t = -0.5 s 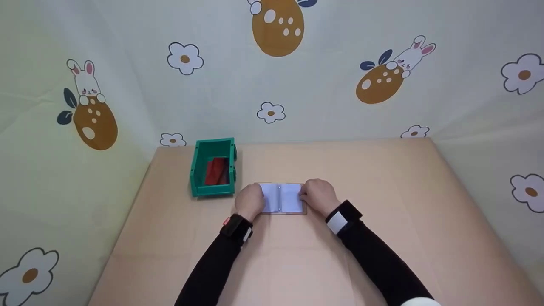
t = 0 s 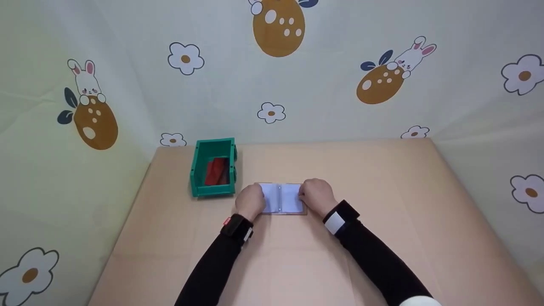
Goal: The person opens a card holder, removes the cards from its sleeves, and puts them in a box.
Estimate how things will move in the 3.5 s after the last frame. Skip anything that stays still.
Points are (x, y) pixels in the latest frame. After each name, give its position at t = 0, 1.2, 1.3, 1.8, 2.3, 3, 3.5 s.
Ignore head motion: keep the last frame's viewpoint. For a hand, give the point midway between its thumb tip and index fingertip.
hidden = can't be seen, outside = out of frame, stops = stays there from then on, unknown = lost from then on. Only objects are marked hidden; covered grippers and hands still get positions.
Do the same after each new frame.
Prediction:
left hand: (257, 201) (258, 201) (263, 201) (279, 209) (277, 206) (255, 207) (254, 209)
right hand: (297, 199) (284, 202) (284, 202) (286, 204) (287, 201) (293, 201) (295, 200)

